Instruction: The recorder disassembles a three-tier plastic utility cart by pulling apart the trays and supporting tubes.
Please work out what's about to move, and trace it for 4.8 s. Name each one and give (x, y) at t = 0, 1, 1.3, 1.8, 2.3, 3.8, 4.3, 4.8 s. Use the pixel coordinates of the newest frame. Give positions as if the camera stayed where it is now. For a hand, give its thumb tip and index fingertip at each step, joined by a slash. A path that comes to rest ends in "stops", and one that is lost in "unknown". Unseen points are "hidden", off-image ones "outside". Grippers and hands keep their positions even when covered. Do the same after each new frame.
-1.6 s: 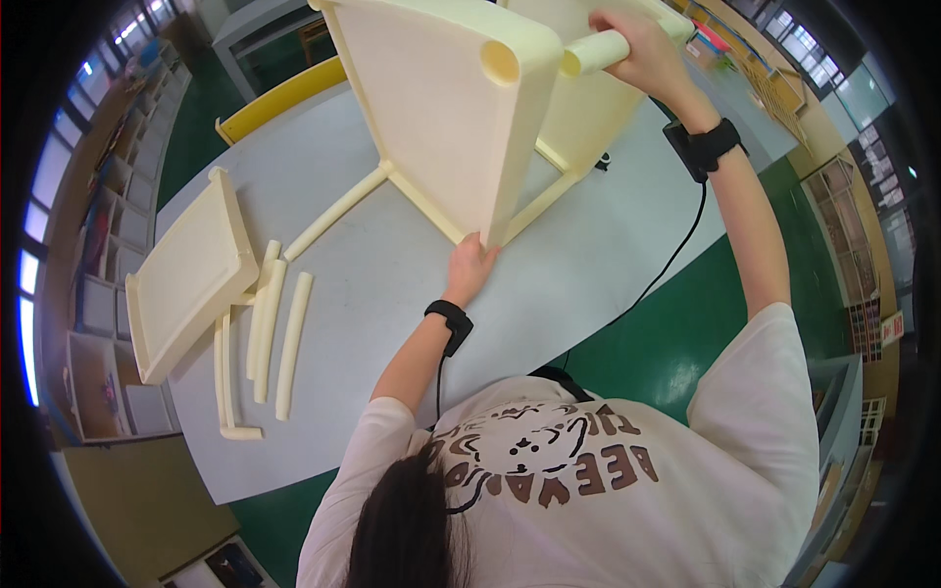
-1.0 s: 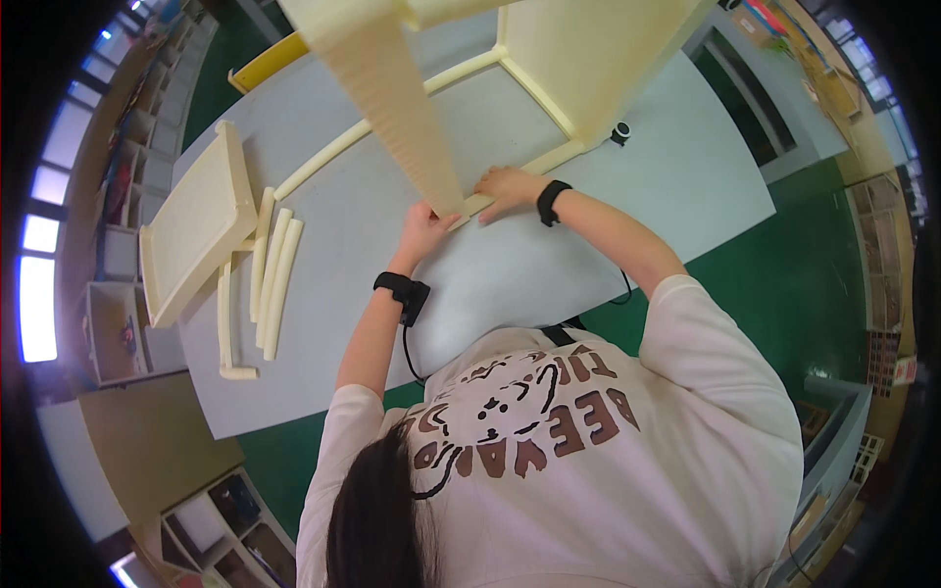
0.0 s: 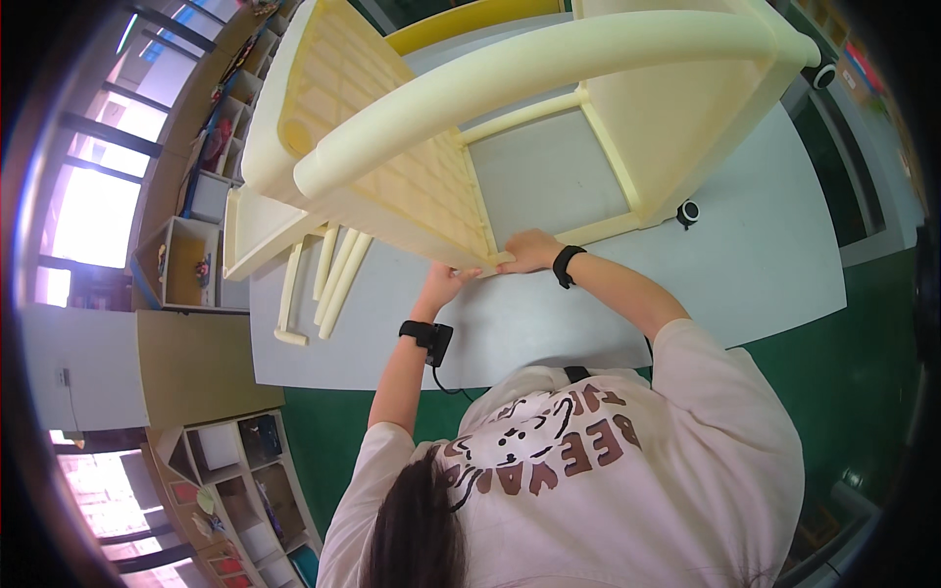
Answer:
cream plastic tray: (379, 154) (387, 169) (385, 170) (382, 168) (371, 162) (383, 245) (371, 191) (374, 173)
cream cart base tray with wheels: (676, 118) (672, 126) (679, 122) (678, 121) (671, 65) (689, 91) (698, 86) (649, 50)
left hand: (479, 268)/(476, 254) (474, 263)/(469, 253) (473, 262)/(469, 252) (472, 267)/(467, 253) (468, 291)/(462, 284) (474, 325)/(465, 315) (465, 316)/(457, 303) (466, 303)/(459, 288)
right hand: (500, 268)/(522, 255) (497, 267)/(524, 249) (497, 267)/(529, 248) (500, 272)/(523, 254) (479, 150)/(477, 138) (465, 162)/(479, 150) (490, 151)/(489, 135) (436, 171)/(437, 150)

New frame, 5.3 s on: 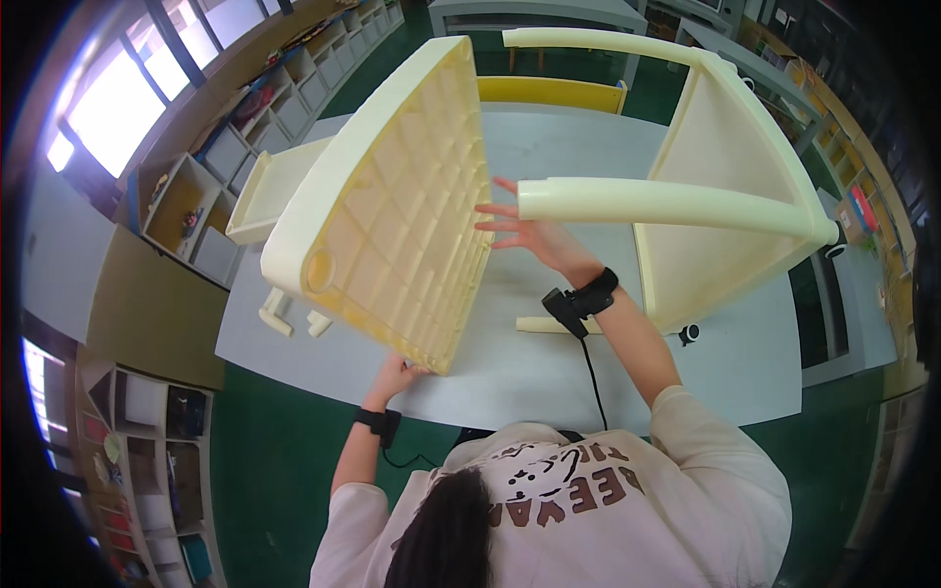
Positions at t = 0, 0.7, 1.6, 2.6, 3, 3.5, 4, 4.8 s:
cream plastic tray: (400, 220) (420, 200) (486, 203) (433, 198) (487, 269) (489, 310) (477, 343) (482, 346)
cream plastic tube: hidden hidden (403, 205) (398, 175) (395, 160) (435, 153) (448, 150) (469, 158)
left hand: (427, 365)/(427, 348) (401, 350)/(406, 329) (430, 348)/(432, 336) (384, 319)/(393, 306) (372, 308)/(377, 300) (381, 325)/(392, 321) (401, 361)/(409, 361) (406, 374)/(387, 355)
right hand: (521, 185)/(495, 177) (566, 126)/(546, 117) (571, 49)/(573, 48) (534, 53)/(549, 34) (606, 132)/(613, 106) (627, 255)/(648, 223) (609, 368)/(609, 337) (448, 150)/(474, 115)

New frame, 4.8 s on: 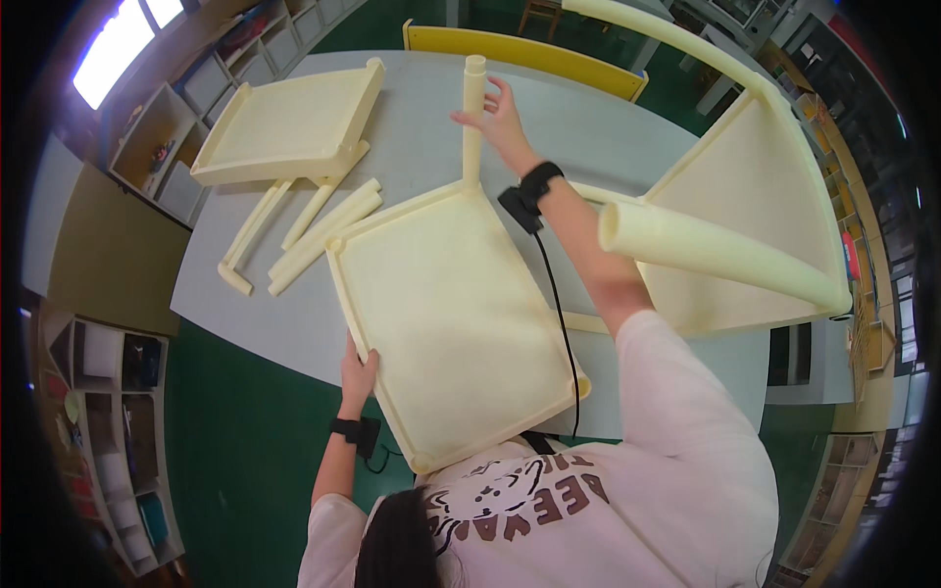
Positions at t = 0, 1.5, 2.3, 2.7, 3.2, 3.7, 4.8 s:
cream plastic tray: (456, 326) (451, 336) (442, 344) (434, 347) (439, 343) (428, 346) (428, 352)
cream plastic tube: (473, 125) (513, 127) (514, 137) (502, 136) (502, 134) (503, 138) (504, 143)
left hand: (373, 350)/(354, 326) (360, 358)/(358, 326) (356, 366)/(348, 329) (353, 376)/(341, 339) (354, 370)/(347, 334) (333, 364)/(333, 330) (338, 373)/(332, 334)
right hand: (453, 113)/(487, 78) (499, 99)/(507, 94) (502, 88)/(516, 92) (488, 82)/(506, 85) (502, 104)/(511, 93) (502, 103)/(510, 96) (481, 89)/(495, 92)

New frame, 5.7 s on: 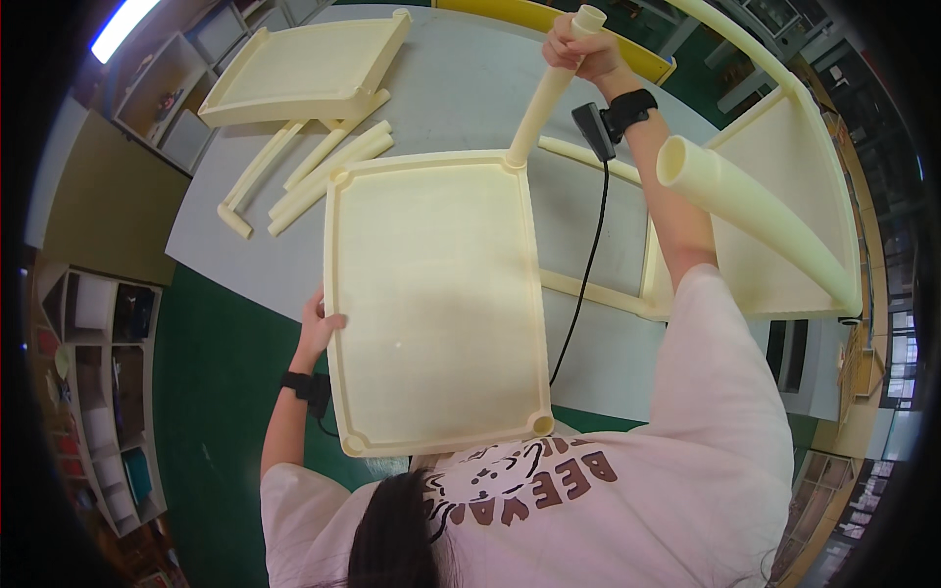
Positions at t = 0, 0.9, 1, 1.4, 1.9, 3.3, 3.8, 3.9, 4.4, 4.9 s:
cream plastic tray: (435, 301) (436, 306) (438, 308) (443, 302) (456, 295) (446, 292) (460, 285) (459, 285) (472, 260) (468, 232)
cream plastic tube: (548, 88) (546, 107) (548, 103) (546, 110) (425, 143) (334, 187) stops
left hand: (338, 318)/(337, 276) (341, 320)/(337, 276) (342, 321)/(339, 280) (352, 316)/(339, 277) (369, 309)/(353, 278) (378, 317)/(356, 287) (378, 299)/(363, 275) (375, 292)/(363, 269) (382, 248)/(380, 230) (374, 223)/(376, 203)
right hand: (569, 43)/(573, 42) (552, 46)/(564, 52) (579, 29)/(587, 36) (615, 55)/(617, 62) (478, 96)/(476, 108) (385, 114)/(393, 116) (465, 196)/(466, 197) (494, 225)/(495, 226) (552, 297)/(566, 276) (544, 305)/(562, 280)

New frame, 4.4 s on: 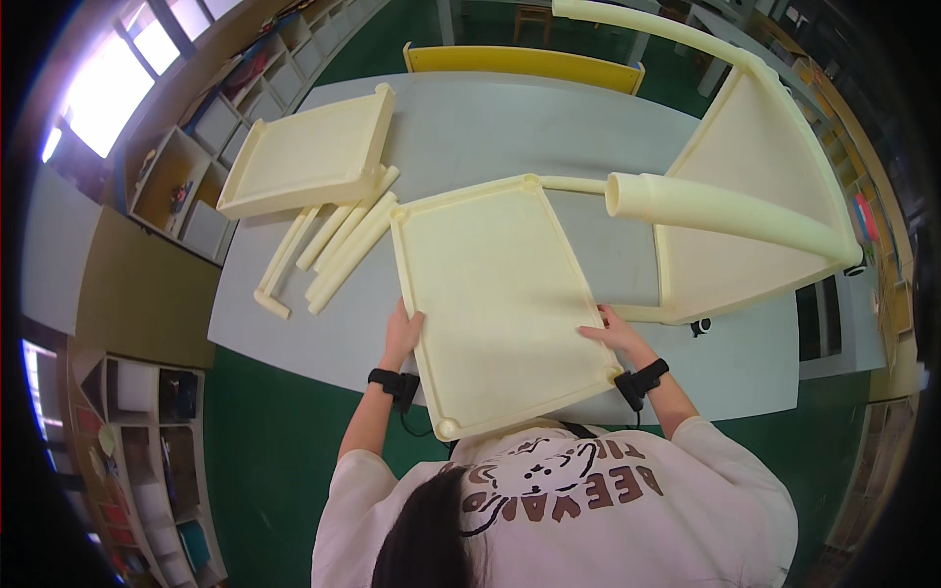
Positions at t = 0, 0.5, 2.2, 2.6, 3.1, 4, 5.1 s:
cream plastic tray: (500, 306) (492, 284) (484, 160) (488, 164) (496, 166) stops
cream cart base tray with wheels: (747, 188) (747, 188) (747, 188) (747, 188) (747, 188) (765, 213) (799, 247)
left hand: (417, 309)/(412, 293) (404, 287)/(403, 269) (406, 255)/(409, 219) (416, 263)/(417, 227) (464, 297)/(469, 260) (527, 261)/(533, 220) (571, 236)/(579, 197)
right hand: (581, 324)/(591, 302) (575, 333)/(587, 306) (557, 206)/(570, 184) (551, 200)/(561, 185) (678, 306)/(680, 314) (721, 271)/(736, 264) (769, 280)/(786, 274)

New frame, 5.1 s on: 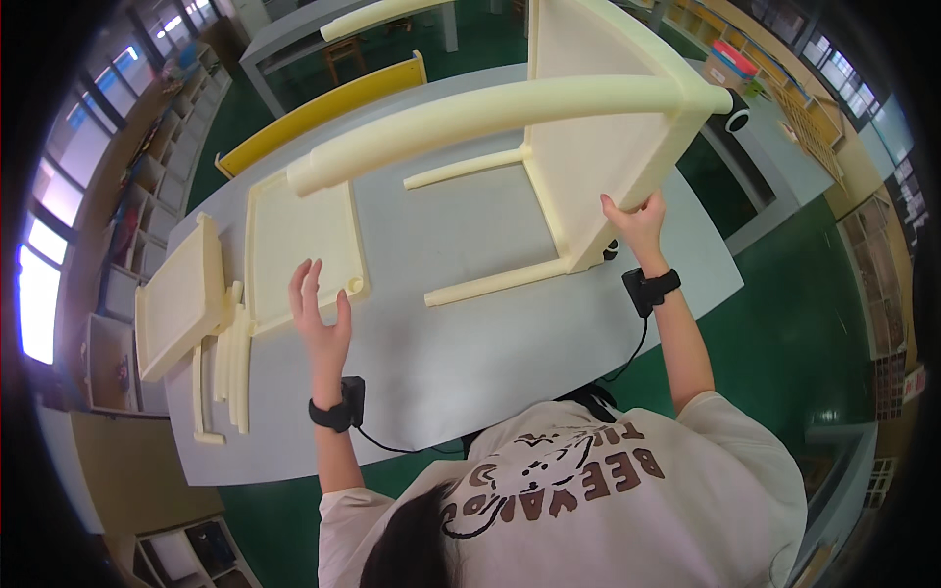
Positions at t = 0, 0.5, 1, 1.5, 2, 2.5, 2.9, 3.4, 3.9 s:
cream cart base tray with wheels: (610, 140) (582, 114) (600, 119) (600, 118) (601, 116) (601, 114) stops
cream plastic tube: (478, 113) (478, 113) (499, 121) (488, 125) (493, 127) (478, 132) (430, 191) (308, 243) (314, 236)
left hand: (339, 290)/(317, 257) (349, 213)/(358, 169) (360, 146)/(348, 168) (346, 174)/(343, 168) (349, 190)/(344, 183) (328, 234)/(314, 221) (301, 316)/(286, 301) (315, 296)/(311, 315) (329, 274)/(317, 289)
right hand: (604, 194)/(625, 175) (592, 208)/(598, 183) (679, 181)/(697, 160) (643, 115)/(632, 46) (646, 114)/(633, 47) (641, 116)/(632, 45) (653, 109)/(644, 49) (665, 101)/(654, 42) (683, 110)/(669, 46)

